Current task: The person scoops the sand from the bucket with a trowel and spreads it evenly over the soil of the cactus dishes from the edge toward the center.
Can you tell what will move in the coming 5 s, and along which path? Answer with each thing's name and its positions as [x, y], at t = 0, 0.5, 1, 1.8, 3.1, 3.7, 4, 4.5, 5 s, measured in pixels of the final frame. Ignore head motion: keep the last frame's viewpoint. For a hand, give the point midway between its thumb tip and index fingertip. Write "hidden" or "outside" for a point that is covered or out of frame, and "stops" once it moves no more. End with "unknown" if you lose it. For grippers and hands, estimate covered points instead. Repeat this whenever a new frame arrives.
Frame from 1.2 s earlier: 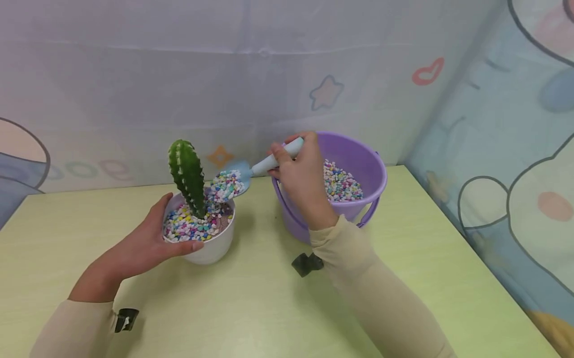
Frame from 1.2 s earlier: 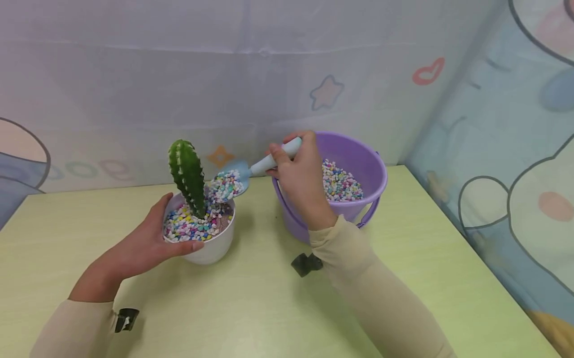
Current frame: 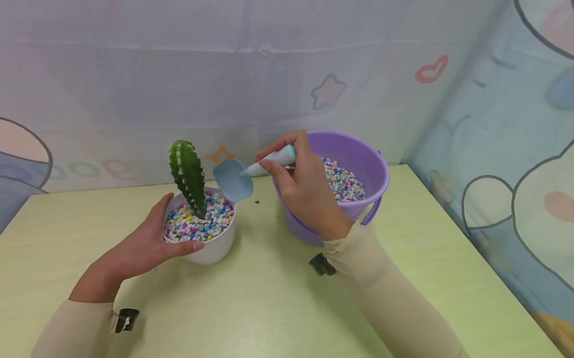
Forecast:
light blue plastic trowel: [254, 170] [256, 170] [301, 147] [365, 150] [360, 165] [359, 167] stops
right hand: [267, 158] [271, 156] [328, 131] [371, 136] [372, 141] [372, 139] [370, 141] stops

